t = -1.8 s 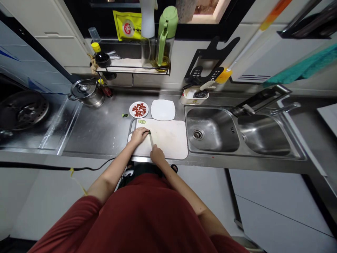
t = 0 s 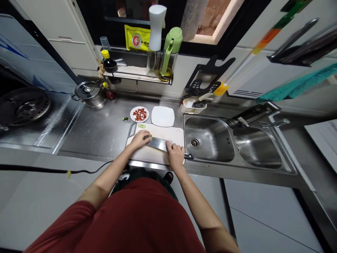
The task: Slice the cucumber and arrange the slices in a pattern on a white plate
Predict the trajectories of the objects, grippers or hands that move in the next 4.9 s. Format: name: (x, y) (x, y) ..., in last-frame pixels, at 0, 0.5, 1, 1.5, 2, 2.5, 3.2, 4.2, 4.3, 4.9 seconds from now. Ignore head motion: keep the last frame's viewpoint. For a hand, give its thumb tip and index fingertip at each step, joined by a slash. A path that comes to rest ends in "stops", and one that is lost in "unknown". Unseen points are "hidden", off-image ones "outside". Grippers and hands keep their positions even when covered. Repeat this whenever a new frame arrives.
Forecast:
kitchen knife with black handle: (164, 146) (168, 147) (168, 147) (168, 147) (168, 147) (167, 147) (158, 143) (151, 142) stops
thin cucumber slice: (150, 138) (145, 131) (145, 127) stops
left hand: (151, 138)/(152, 137) (145, 131)/(144, 131) (144, 127)/(144, 125) (145, 128)/(145, 126) (145, 128)/(145, 126) (142, 130)/(142, 128) (144, 137)/(145, 135) (146, 137)/(148, 136) stops
right hand: (170, 149)/(167, 142) (173, 154)/(173, 146) (173, 154)/(173, 147) (172, 154)/(173, 146) (173, 154)/(173, 147) (172, 154)/(172, 148) (160, 148)/(159, 149) (154, 150)/(154, 148) stops

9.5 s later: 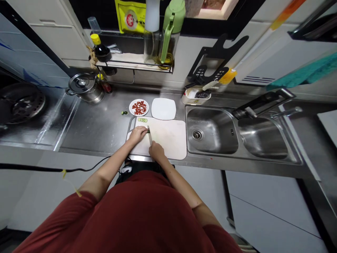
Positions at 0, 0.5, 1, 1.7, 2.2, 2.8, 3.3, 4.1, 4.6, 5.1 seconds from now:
kitchen knife with black handle: (150, 138) (150, 139) (150, 137) (151, 142) (149, 135) (150, 141) (152, 144) (164, 143) (164, 141) (167, 143)
thin cucumber slice: hidden hidden hidden hidden hidden hidden hidden (152, 132) (151, 131) (145, 124)
left hand: (147, 132)/(149, 131) (147, 132)/(149, 131) (147, 131)/(149, 131) (147, 132)/(148, 131) (146, 131)/(148, 131) (146, 132)/(148, 131) (146, 131)/(148, 130) (149, 131)/(148, 126) (152, 133)/(151, 129) (145, 125)/(145, 122)
right hand: (152, 147)/(152, 146) (152, 147)/(152, 146) (152, 146)/(151, 145) (153, 150)/(152, 149) (151, 144)/(151, 143) (153, 150)/(152, 149) (156, 153)/(155, 152) (170, 147)/(169, 138) (170, 147)/(169, 138) (173, 149)/(173, 140)

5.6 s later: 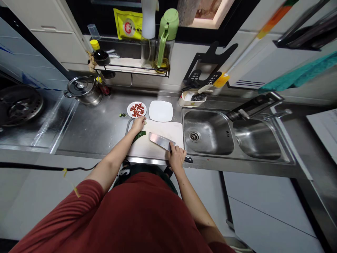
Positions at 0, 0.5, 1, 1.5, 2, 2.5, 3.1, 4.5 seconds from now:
kitchen knife with black handle: (165, 144) (165, 144) (164, 144) (168, 135) (156, 135) (148, 135) stops
left hand: (144, 122)/(147, 120) (143, 124)/(144, 123) (141, 122)/(142, 120) (134, 131)/(135, 129) (142, 133)/(143, 132) stops
right hand: (170, 151)/(171, 143) (170, 151)/(171, 143) (169, 151)/(170, 143) (168, 142)/(166, 144) (157, 142)/(157, 144) (151, 142)/(151, 142) (150, 144)/(150, 143) (150, 145)/(149, 145)

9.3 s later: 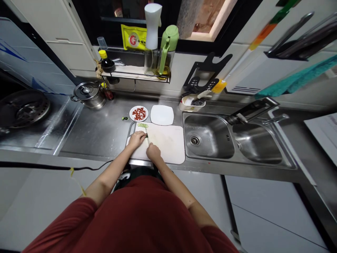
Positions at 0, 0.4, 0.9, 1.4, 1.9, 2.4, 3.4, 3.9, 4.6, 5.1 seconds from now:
kitchen knife with black handle: (148, 139) (149, 143) (149, 145) (150, 148) (155, 146) (163, 144) (165, 146) stops
thin cucumber slice: hidden hidden hidden hidden (150, 136) (155, 134) (150, 133) (148, 126) stops
left hand: (145, 136)/(147, 136) (145, 136)/(147, 136) (145, 136)/(147, 136) (145, 136)/(147, 136) (144, 137)/(147, 135) (144, 133)/(145, 130) (150, 134)/(150, 133) (146, 126)/(147, 124) (147, 125)/(147, 126) (141, 130)/(142, 128)
right hand: (150, 148)/(150, 147) (152, 152)/(151, 151) (152, 154)/(152, 153) (154, 156)/(153, 156) (160, 156)/(159, 154) (167, 151)/(169, 143) (169, 154)/(170, 145) stops

